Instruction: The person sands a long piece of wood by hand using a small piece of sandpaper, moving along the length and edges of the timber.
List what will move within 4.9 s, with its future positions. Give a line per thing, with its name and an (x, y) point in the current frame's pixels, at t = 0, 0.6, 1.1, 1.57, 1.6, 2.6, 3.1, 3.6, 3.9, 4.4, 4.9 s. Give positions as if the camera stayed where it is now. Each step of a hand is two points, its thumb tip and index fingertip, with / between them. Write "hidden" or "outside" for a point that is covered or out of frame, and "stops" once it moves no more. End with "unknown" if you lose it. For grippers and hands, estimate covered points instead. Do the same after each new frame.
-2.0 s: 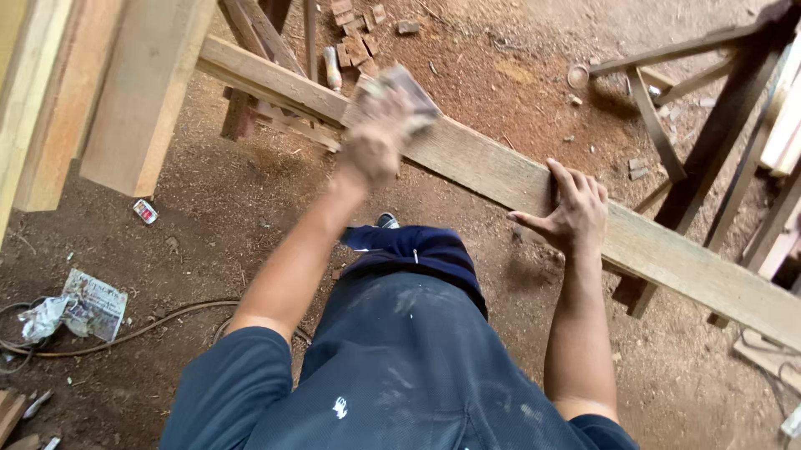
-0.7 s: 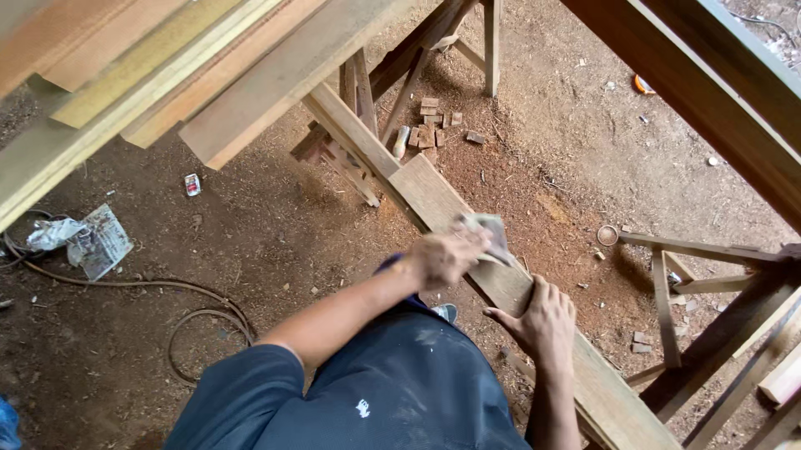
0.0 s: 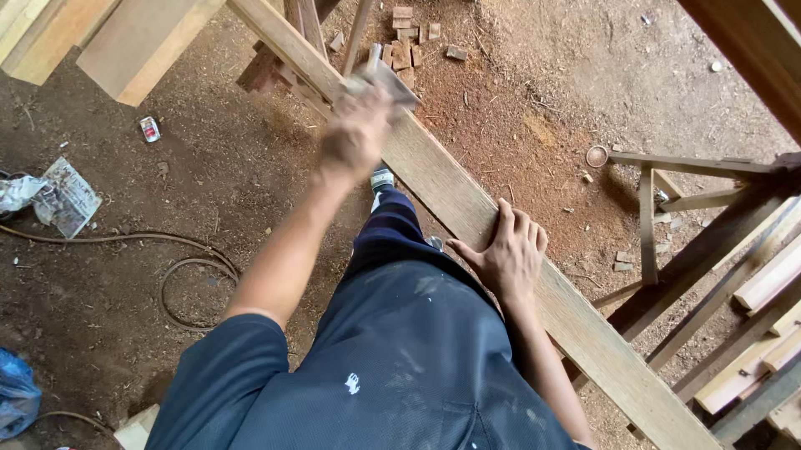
small folded piece of sandpaper: (383, 90) (417, 108) (465, 181) (429, 137) (446, 162) (479, 214) (511, 230) (575, 286) (492, 207) (548, 256) (560, 274)
long pale wooden plank: (553, 302) (556, 303) (559, 302) (564, 296) (567, 297) (566, 291) (547, 278) (584, 294) (565, 296) (559, 287) (566, 292)
left hand: (394, 105)/(385, 88) (424, 120)/(428, 122) (447, 180)/(465, 181) (424, 156)/(428, 151) (439, 180)/(445, 178) (454, 125)/(447, 100) (457, 115)/(428, 128) (470, 130)/(466, 111) (462, 128)/(471, 121) (459, 133)/(462, 128) (461, 134)/(461, 131)
right hand: (450, 244)/(507, 201) (449, 243)/(512, 199) (451, 243)/(513, 198) (454, 237)/(516, 193) (455, 237)/(516, 193) (459, 228)/(490, 187) (492, 200)/(543, 198) (610, 268)/(618, 268) (468, 181)/(520, 177) (551, 215)/(592, 232) (571, 241)/(595, 237)

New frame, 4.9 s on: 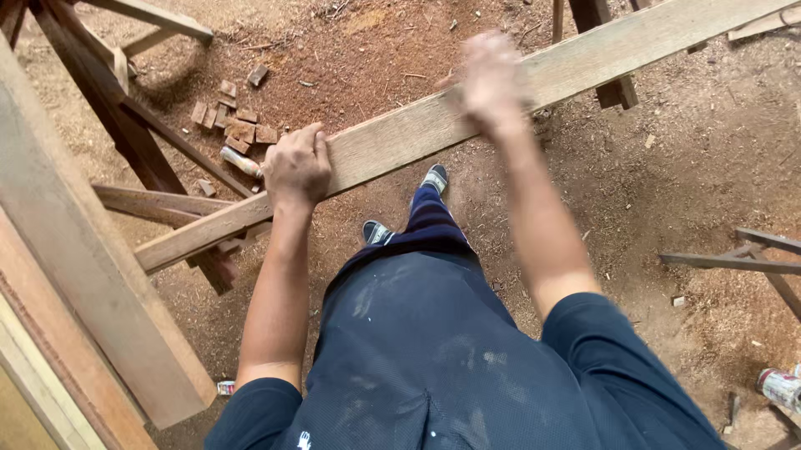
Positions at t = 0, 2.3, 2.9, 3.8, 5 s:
small folded piece of sandpaper: (488, 85) (455, 117) (583, 87) (459, 137) (605, 84)
long pale wooden plank: (507, 87) (508, 101) (470, 125) (466, 127) (464, 137)
left hand: (321, 133)/(320, 129) (385, 198)/(353, 111) (398, 207)/(373, 116) (414, 191)/(397, 117) (419, 196)/(396, 114)
right hand: (460, 63)/(466, 37) (420, 141)/(422, 105) (507, 98)/(559, 53) (422, 176)/(437, 120) (550, 78)/(613, 32)

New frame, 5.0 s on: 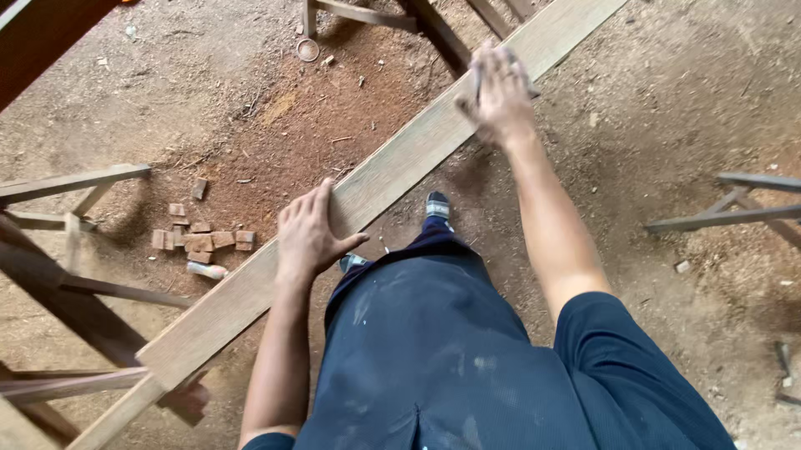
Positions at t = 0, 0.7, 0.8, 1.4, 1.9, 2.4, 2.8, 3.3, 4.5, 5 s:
small folded piece of sandpaper: (501, 77) (472, 74) (415, 118) (442, 95) (461, 88) (480, 81) (515, 19) (516, 26) (527, 20) (509, 25)
long pale wooden plank: (392, 171) (388, 146) (386, 145) (401, 143) (405, 138) (403, 138) (412, 127) (421, 117) (419, 111) (414, 119)
left hand: (371, 240)/(322, 173) (394, 193)/(349, 128) (401, 185)/(351, 124) (421, 145)/(397, 77) (440, 158)/(421, 93) (449, 156)/(418, 88) (451, 150)/(414, 80) (522, 92)/(485, 17) (510, 90)/(488, 20) (506, 82)/(482, 12)
right hand: (450, 89)/(487, 31) (423, 117)/(440, 39) (400, 197)/(378, 134) (429, 155)/(419, 92) (451, 152)/(442, 83) (471, 139)/(457, 89) (492, 96)/(489, 22) (501, 99)/(496, 29) (524, 92)/(517, 27) (505, 112)/(488, 49)

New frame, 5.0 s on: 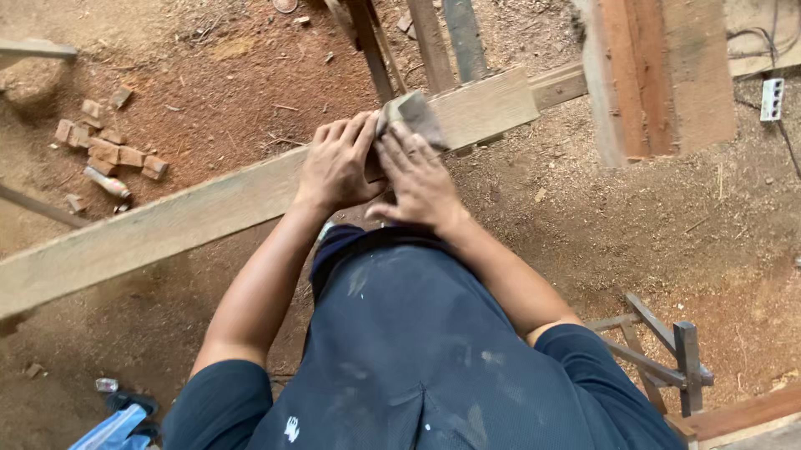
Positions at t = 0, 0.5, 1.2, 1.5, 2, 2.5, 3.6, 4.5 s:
small folded piece of sandpaper: (411, 125) (469, 108) (437, 170) (277, 211) (292, 222) (300, 221) (300, 187) (351, 178)
long pale wooden plank: (257, 195) (257, 211) (244, 216) (246, 216) (254, 216) (255, 219) (289, 192) (280, 203)
left hand: (387, 181)/(376, 106) (269, 236)/(222, 183) (270, 244)/(239, 185) (264, 225)/(236, 176) (274, 216)/(242, 178) (277, 233)/(247, 178) (292, 223)/(263, 163) (301, 237)/(263, 172)
right hand: (370, 214)/(385, 138) (411, 167)/(447, 104) (372, 212)/(410, 150) (264, 279)/(264, 216) (267, 309)/(271, 240) (280, 296)/(280, 230) (286, 274)/(278, 208) (313, 170)/(316, 134)

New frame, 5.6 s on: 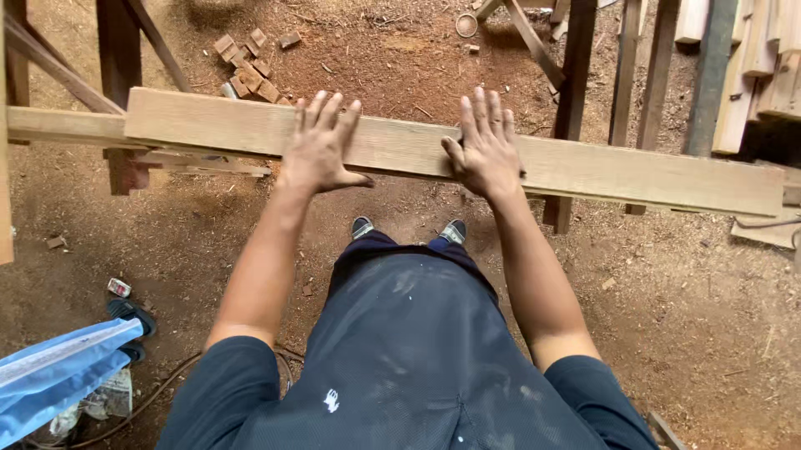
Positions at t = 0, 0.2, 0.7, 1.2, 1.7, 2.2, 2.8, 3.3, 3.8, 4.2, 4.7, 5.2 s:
small folded piece of sandpaper: (483, 150) (503, 166) (470, 148) (477, 164) (397, 157) (500, 158) (479, 163) (347, 146) (513, 159) (370, 150) (504, 160) (501, 153)
long pale wooden plank: (432, 150) (427, 161) (425, 160) (419, 160) (411, 157) (424, 148) (419, 154) (421, 153) (419, 147) (422, 155) (422, 145) (425, 147)
left hand: (371, 191)/(353, 101) (353, 196)/(346, 110) (343, 157)/(331, 110) (311, 114)/(290, 126) (307, 102)/(283, 110) (310, 117)/(289, 114) (300, 101)/(285, 117) (289, 93)/(278, 119) (281, 88)/(281, 110) (285, 91)/(279, 117) (275, 86)/(275, 112) (282, 91)/(277, 114)
right hand: (444, 135)/(469, 95) (468, 148)/(484, 112) (455, 119)/(477, 88) (446, 138)/(468, 115) (346, 136)/(378, 98) (469, 115)/(522, 97) (454, 129)/(475, 101) (286, 134)/(292, 86) (488, 125)/(523, 106) (328, 134)/(343, 96) (475, 117)/(521, 93) (474, 123)/(501, 103)

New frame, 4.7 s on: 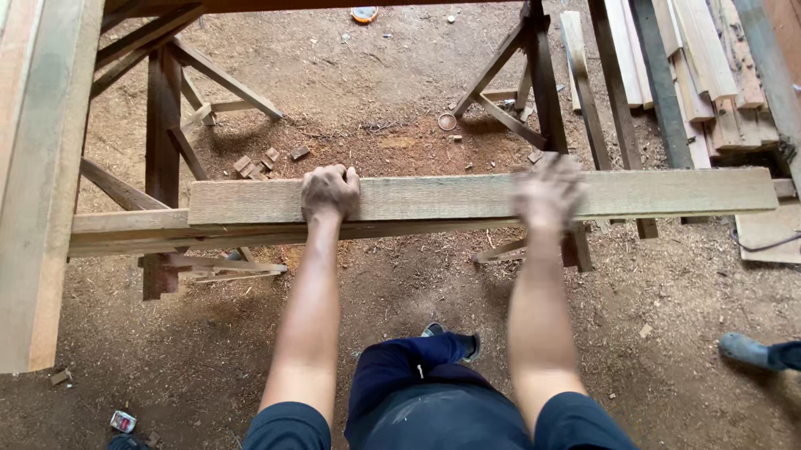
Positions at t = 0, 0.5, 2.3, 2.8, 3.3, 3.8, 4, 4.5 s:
small folded piece of sandpaper: (546, 196) (539, 193) (578, 203) (410, 197) (538, 193) (459, 203) (560, 204) (412, 204)
long pale wooden plank: (473, 196) (476, 198) (457, 202) (463, 197) (456, 200) (461, 205) (462, 205) (470, 205)
left hand: (349, 167)/(345, 190) (354, 171)/(348, 191) (346, 168)/(343, 191) (352, 167)/(344, 190) (352, 170)/(345, 193) (354, 174)/(344, 196) (351, 172)/(342, 194) (357, 176)/(348, 172)
right hand: (515, 166)/(546, 144) (513, 172)/(528, 156) (551, 185)/(564, 160) (379, 185)/(390, 157) (510, 177)/(535, 158) (430, 187)/(438, 160) (527, 182)/(552, 160) (353, 198)/(387, 160)

